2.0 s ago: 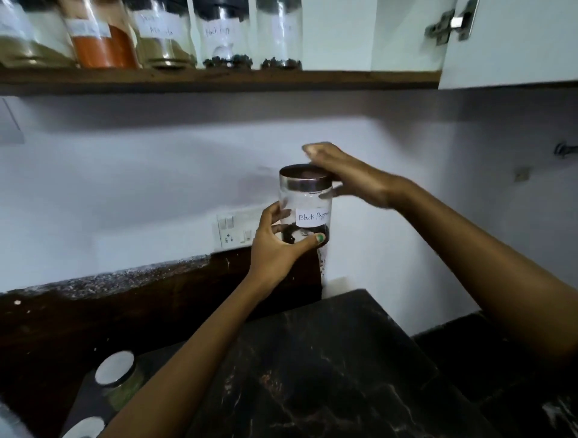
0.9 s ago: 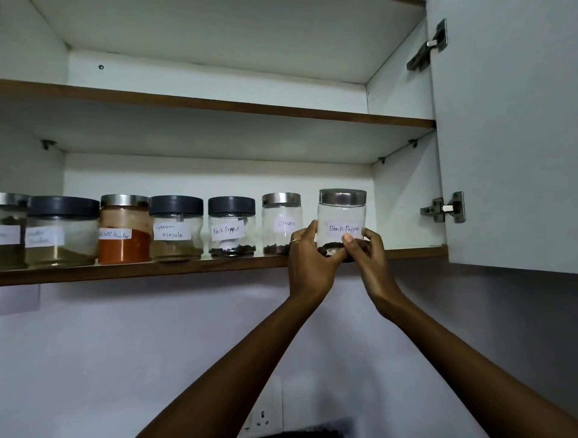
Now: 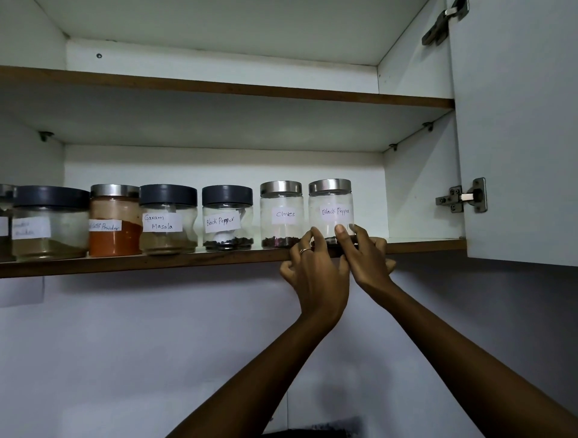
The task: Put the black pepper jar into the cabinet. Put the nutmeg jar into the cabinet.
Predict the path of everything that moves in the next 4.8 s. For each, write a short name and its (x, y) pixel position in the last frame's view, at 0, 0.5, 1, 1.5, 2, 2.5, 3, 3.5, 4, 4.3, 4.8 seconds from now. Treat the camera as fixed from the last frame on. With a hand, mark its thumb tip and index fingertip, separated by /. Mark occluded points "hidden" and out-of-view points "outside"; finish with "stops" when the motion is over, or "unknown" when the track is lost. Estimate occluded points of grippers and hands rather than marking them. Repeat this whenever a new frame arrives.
left hand: (340, 249)/(311, 223) (332, 258)/(318, 229) (327, 278)/(321, 243) outside/(235, 420) outside outside outside outside outside outside outside
right hand: (339, 226)/(347, 224) (332, 235)/(342, 233) (333, 250)/(356, 228) (264, 412)/(266, 383) outside outside outside outside outside outside outside

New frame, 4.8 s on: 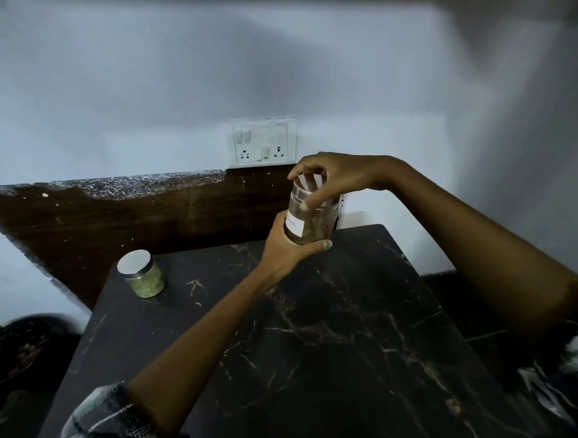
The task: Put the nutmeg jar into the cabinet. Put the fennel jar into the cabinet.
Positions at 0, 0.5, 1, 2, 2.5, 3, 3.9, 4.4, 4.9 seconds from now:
steel-lidded jar of brown bark pieces (nutmeg/cinnamon): (311, 210) (329, 174) (321, 157) (359, 1) outside outside outside outside outside
left hand: (328, 243)/(297, 209) (338, 210)/(304, 172) (336, 193)/(300, 160) (371, 66)/(337, 24) outside outside outside outside outside
right hand: (304, 200)/(291, 177) (324, 167)/(307, 126) (312, 132)/(310, 112) (364, 21)/outside outside outside outside outside outside

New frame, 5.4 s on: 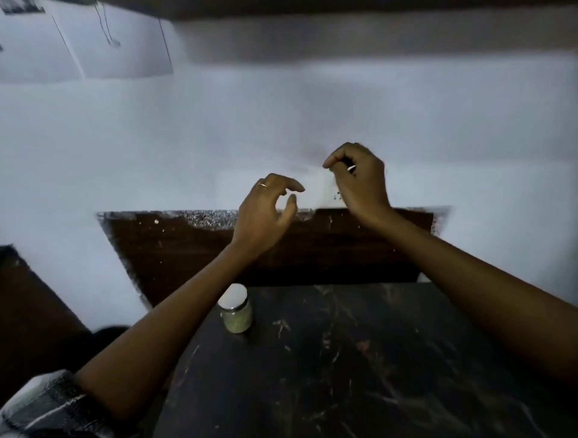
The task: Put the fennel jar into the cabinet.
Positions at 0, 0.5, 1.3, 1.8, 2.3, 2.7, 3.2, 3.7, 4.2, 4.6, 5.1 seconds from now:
fennel jar with steel lid: (235, 308) (235, 308) (245, 317) (314, 312) (419, 282) (457, 248) (476, 225) (494, 206) (517, 193) (526, 188) (552, 149)
left hand: (292, 196)/(301, 189) (219, 290)/(219, 271) (254, 336)/(241, 310) (327, 331)/(307, 294) (422, 294)/(403, 254) (455, 264)/(431, 231) (470, 249)/(448, 213) (505, 234)/(476, 193) (508, 238)/(487, 179) (514, 242)/(486, 176) (534, 218)/(508, 139)
right hand: (339, 164)/(325, 167) (244, 278)/(241, 268) (242, 327)/(246, 295) (305, 314)/(314, 285) (396, 274)/(387, 238) (437, 234)/(427, 202) (455, 205)/(443, 169) (456, 170)/(465, 146) (480, 152)/(493, 127) (494, 148)/(513, 117) (555, 90)/(549, 69)

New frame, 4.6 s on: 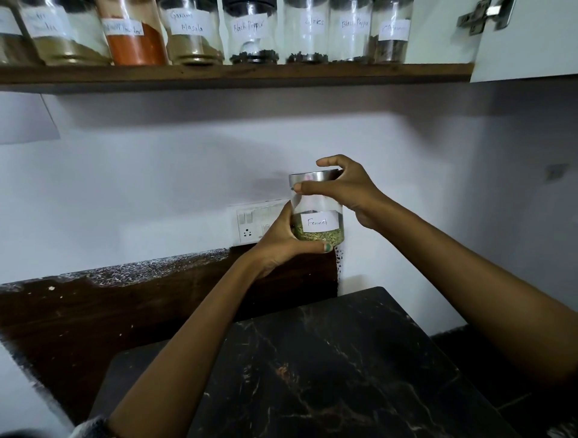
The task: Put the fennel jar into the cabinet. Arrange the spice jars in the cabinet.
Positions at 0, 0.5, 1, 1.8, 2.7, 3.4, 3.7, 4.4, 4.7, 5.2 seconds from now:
fennel jar with steel lid: (317, 210) (308, 185) (358, 129) (483, 34) (457, 19) (441, 24) (441, 25) (454, 9) hidden hidden
left hand: (330, 248)/(312, 203) (324, 230)/(307, 178) (368, 185)/(345, 127) (477, 85)/(443, 31) (449, 83)/(429, 27) (433, 95)/(421, 41) (435, 95)/(424, 41) (365, 103)/(367, 87) (282, 94)/(285, 84) outside
right hand: (297, 185)/(314, 163) (306, 150)/(314, 135) (350, 168)/(374, 110) (451, 66)/(490, 15) (436, 40)/(469, 15) (422, 55)/(454, 29) (417, 60)/(451, 32) (375, 87)/(363, 80) (292, 82)/(286, 72) (76, 11)/outside

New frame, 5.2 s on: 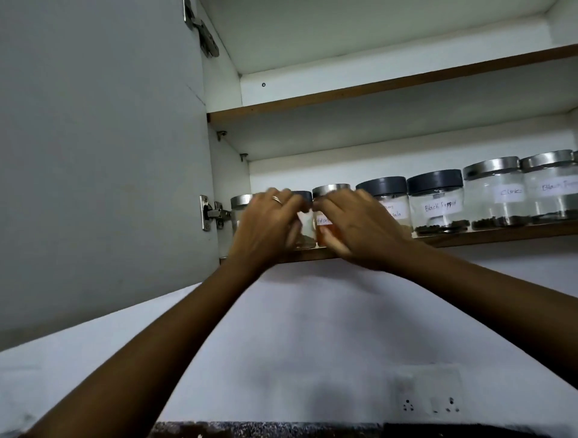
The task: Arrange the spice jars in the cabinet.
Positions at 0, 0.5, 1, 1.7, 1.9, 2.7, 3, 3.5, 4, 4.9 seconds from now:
cinnamon jar with steel lid: (239, 210) (254, 225) (255, 225) (257, 228) (258, 229) (262, 231) (263, 231) (265, 232) (268, 219) (268, 219)
coriander powder jar with dark lid: (304, 219) (291, 222) (292, 222) (291, 225) (291, 227) (291, 228) (291, 229) (291, 231) (296, 228) (296, 228)
left hand: (292, 217)/(297, 212) (239, 205)/(250, 188) (240, 206)/(250, 192) (250, 217)/(255, 196) (249, 217)/(255, 198) (258, 218)/(259, 206) (255, 223)/(261, 205) (255, 222)/(268, 195) (258, 189)/(271, 169) (342, 184)/(342, 188)
right hand: (325, 224)/(322, 211) (305, 203)/(285, 193) (300, 210)/(288, 200) (285, 206)/(280, 199) (283, 208)/(279, 201) (292, 221)/(283, 208) (295, 222)/(282, 201) (295, 224)/(284, 203) (279, 183)/(274, 179) (389, 186)/(380, 195)

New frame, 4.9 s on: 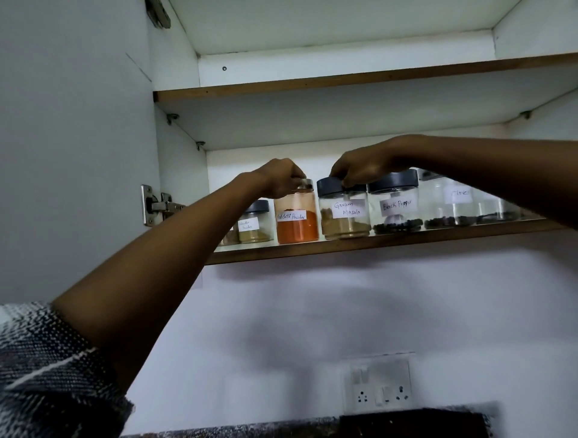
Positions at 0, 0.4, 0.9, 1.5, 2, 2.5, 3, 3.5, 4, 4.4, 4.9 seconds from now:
red chilli powder jar with steel lid: (295, 213) (293, 213) (288, 216) (285, 218) (285, 218) (283, 202) stops
garam masala jar with dark lid: (344, 208) (337, 210) (326, 212) (318, 216) (315, 217) (324, 222) stops
black pepper jar with dark lid: (395, 202) (395, 202) (395, 202) (395, 202) (395, 202) (395, 202) (395, 202) (395, 202) (399, 202) (389, 204) (368, 209)
cloves jar with steel lid: (448, 200) (448, 200) (448, 200) (448, 200) (448, 200) (448, 200) (448, 200) (448, 200) (446, 198) (432, 199) (406, 204)
left hand: (303, 178)/(304, 183) (300, 180)/(303, 181) (289, 187)/(294, 188) (286, 193)/(294, 192) (287, 196)/(293, 190) (298, 184)/(298, 187) (339, 143)/(341, 150) (399, 157)/(402, 159) (390, 169)/(401, 167) (379, 175)/(392, 174) (357, 184)/(370, 183)
right hand: (350, 183)/(341, 192) (341, 188)/(333, 189) (325, 197)/(323, 195) (312, 204)/(315, 201) (305, 207)/(306, 201) (307, 197)/(311, 183) (355, 152)/(346, 157) (451, 146)/(424, 153) (462, 177)/(443, 170) (444, 175)/(433, 174) (415, 184)/(405, 181)

